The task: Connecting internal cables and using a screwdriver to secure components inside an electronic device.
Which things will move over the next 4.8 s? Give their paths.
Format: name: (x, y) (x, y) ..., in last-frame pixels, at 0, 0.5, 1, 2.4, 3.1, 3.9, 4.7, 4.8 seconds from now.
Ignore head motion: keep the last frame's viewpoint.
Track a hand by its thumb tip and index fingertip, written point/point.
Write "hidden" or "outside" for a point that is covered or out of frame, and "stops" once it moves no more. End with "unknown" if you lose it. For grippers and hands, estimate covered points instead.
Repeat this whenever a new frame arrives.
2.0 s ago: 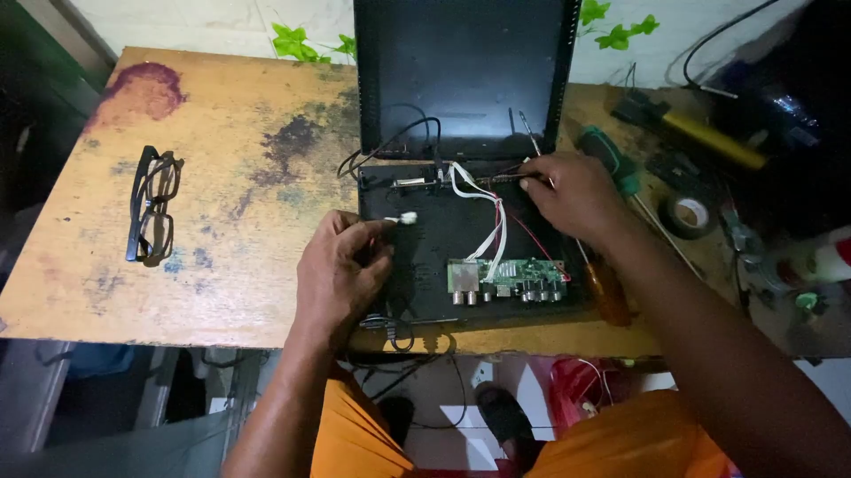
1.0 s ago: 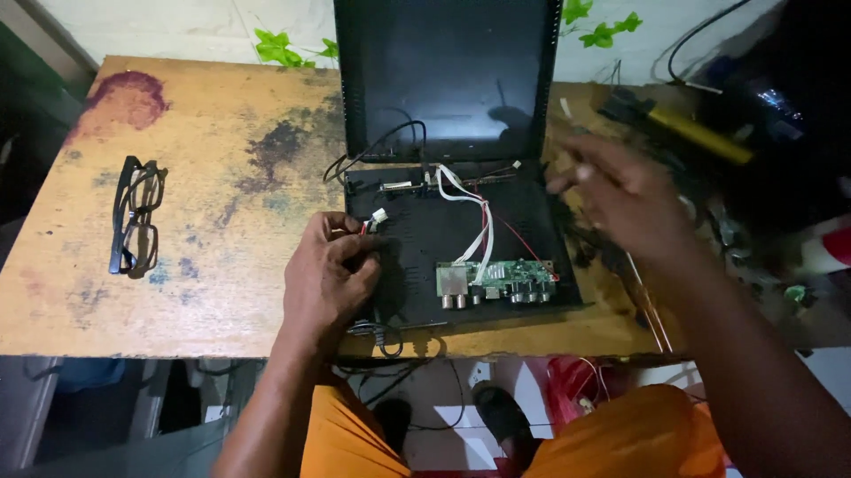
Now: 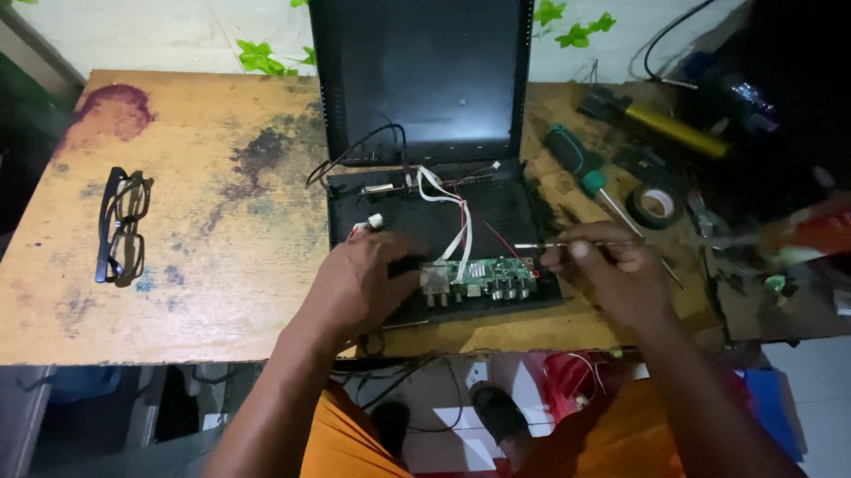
orange-handled screwdriver: (731, 242) (527, 365) (504, 339) (502, 346) (490, 307) (483, 344) (480, 335) (479, 334)
left hand: (421, 280)/(421, 258) (426, 282)/(423, 265) (428, 282)/(438, 259) (433, 292)/(427, 276) (432, 296)/(429, 275) (427, 296)/(428, 278) (445, 341)/(443, 301) (441, 339)/(440, 299)
right hand: (574, 244)/(559, 244) (539, 285)/(545, 260) (534, 270)/(550, 263) (541, 270)/(550, 267) (553, 247)/(558, 255) (534, 275)/(557, 276) stops

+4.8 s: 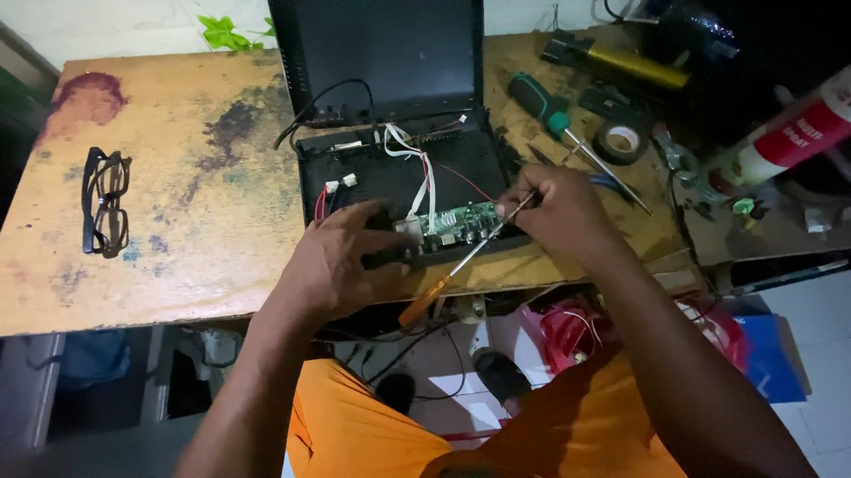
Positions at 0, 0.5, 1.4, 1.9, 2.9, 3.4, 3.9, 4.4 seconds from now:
orange-handled screwdriver: (452, 275) (462, 281) (451, 225) (650, 77) (501, 129) stops
left hand: (410, 275)/(409, 241) (420, 277)/(406, 222) (410, 278)/(404, 226) (400, 272)/(401, 224) (404, 282)/(403, 228) (403, 282)/(404, 248) (407, 280)/(406, 255) (413, 277)/(408, 224)
right hand: (498, 210)/(521, 209) (509, 214)/(525, 213) (524, 181)/(538, 189) (603, 157)/(586, 200) (516, 205)/(512, 198) (509, 250)/(494, 220) (503, 253)/(486, 224) (502, 254)/(488, 221)

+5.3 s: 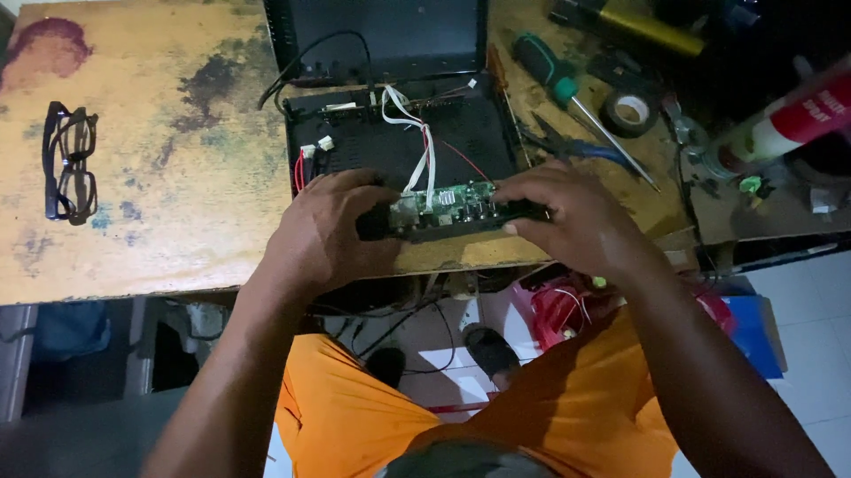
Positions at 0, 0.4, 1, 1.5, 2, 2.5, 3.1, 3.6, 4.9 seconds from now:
left hand: (414, 251)/(393, 196) (385, 240)/(396, 197) (372, 234)/(378, 213) (398, 245)/(385, 234) (399, 249)/(395, 230) (401, 249)/(398, 219) (402, 255)/(392, 218) (403, 253)/(388, 217) (384, 255)/(389, 210)
right hand: (509, 226)/(497, 194) (516, 227)/(499, 196) (477, 191)/(466, 177) (465, 183)/(455, 180) (468, 194)/(463, 194) (479, 195)/(468, 195) (497, 222)/(475, 197) (495, 220)/(482, 195) (728, 207)/(722, 186)

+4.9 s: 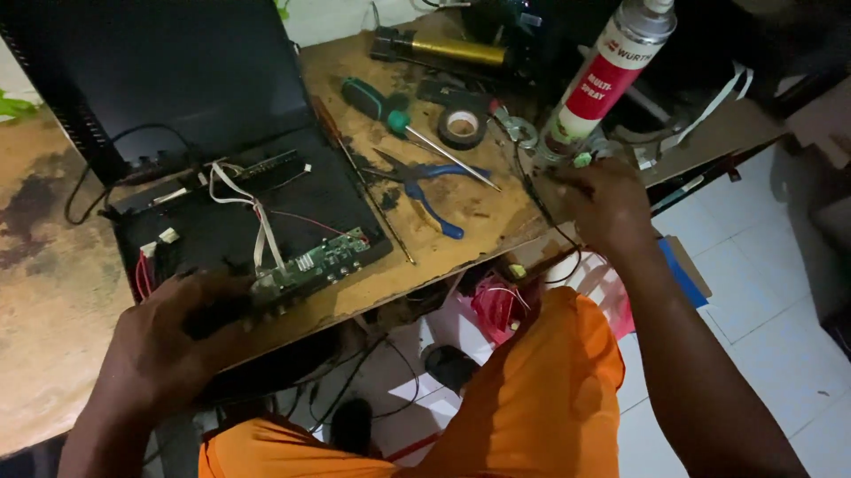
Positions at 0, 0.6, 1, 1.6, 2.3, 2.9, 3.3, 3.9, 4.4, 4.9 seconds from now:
left hand: (250, 333)/(246, 286) (245, 332)/(246, 282) (246, 338)/(247, 286) (247, 332)/(251, 290) (201, 288)/(222, 286) (272, 253)/(237, 225) (264, 255)/(255, 241) (257, 262)/(239, 220) (260, 257)/(228, 201) (258, 253)/(226, 196)
right hand: (565, 187)/(556, 170) (582, 174)/(580, 170) (583, 177)/(581, 178) (495, 204)/(491, 199) (382, 240)/(381, 228) (313, 246)/(311, 237) (320, 229)/(317, 228) (300, 235)/(307, 230) (297, 230)/(300, 224) (288, 231)/(286, 224)

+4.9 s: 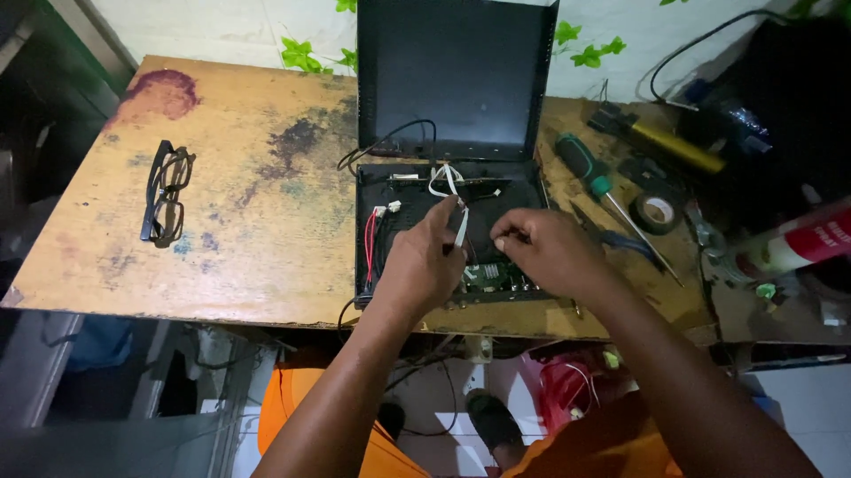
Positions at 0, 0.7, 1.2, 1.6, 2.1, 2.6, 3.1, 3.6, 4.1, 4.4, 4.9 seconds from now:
green and black screwdriver: (597, 185) (597, 185) (597, 185) (597, 185) (597, 185) (597, 185) (597, 185) (597, 185) (596, 181) (624, 146) (635, 152)
left hand: (457, 250)/(454, 194) (459, 254)/(445, 198) (467, 253)/(453, 201) (468, 254)/(456, 210) (457, 247)/(458, 221) (465, 251)/(465, 222) (469, 252)/(469, 217) (472, 260)/(471, 220) (473, 260)/(471, 217) (456, 256)/(457, 251) (470, 259)/(465, 217)
right hand: (501, 244)/(494, 237) (481, 244)/(467, 234) (485, 244)/(464, 230) (479, 246)/(459, 232) (483, 244)/(466, 232) (484, 244)/(467, 231) (481, 243)/(469, 231) (601, 200)/(597, 191) (618, 216)/(632, 208) (638, 204)/(644, 205) (528, 210)/(532, 210)

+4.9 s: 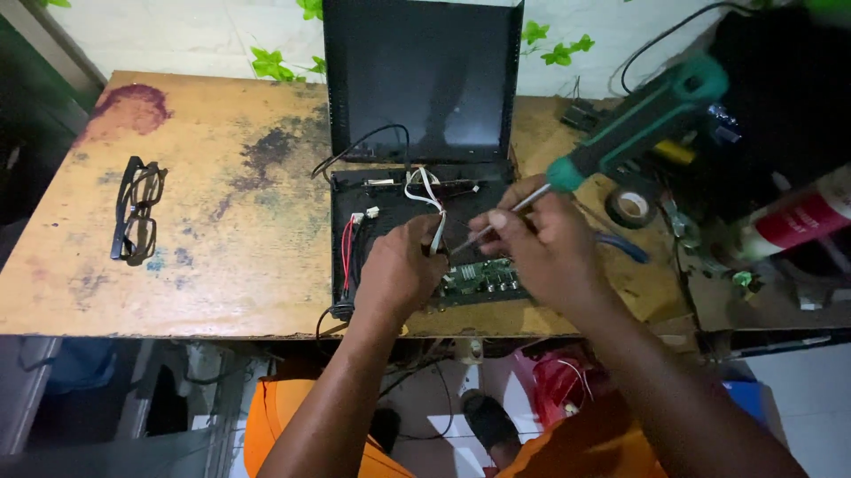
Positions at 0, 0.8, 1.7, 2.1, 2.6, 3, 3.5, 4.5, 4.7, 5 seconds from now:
green and black screwdriver: (598, 149) (554, 150) (549, 148) (558, 152) (566, 154) (567, 149) (571, 150) (563, 113) (516, 99) (428, 221)
left hand: (446, 262)/(440, 219) (445, 263)/(439, 228) (445, 265)/(440, 222) (450, 263)/(440, 221) (450, 301)/(450, 284) (443, 296)/(441, 299) (443, 277)/(432, 242) (452, 267)/(434, 270) stops
right hand: (496, 211)/(501, 210) (475, 212)/(476, 213) (471, 209)/(471, 209) (476, 213)/(477, 215) (480, 217)/(481, 220) (480, 212)/(481, 220) (485, 209)/(483, 211) (526, 196)/(510, 189) (500, 175)/(481, 171) (485, 252)/(475, 252)

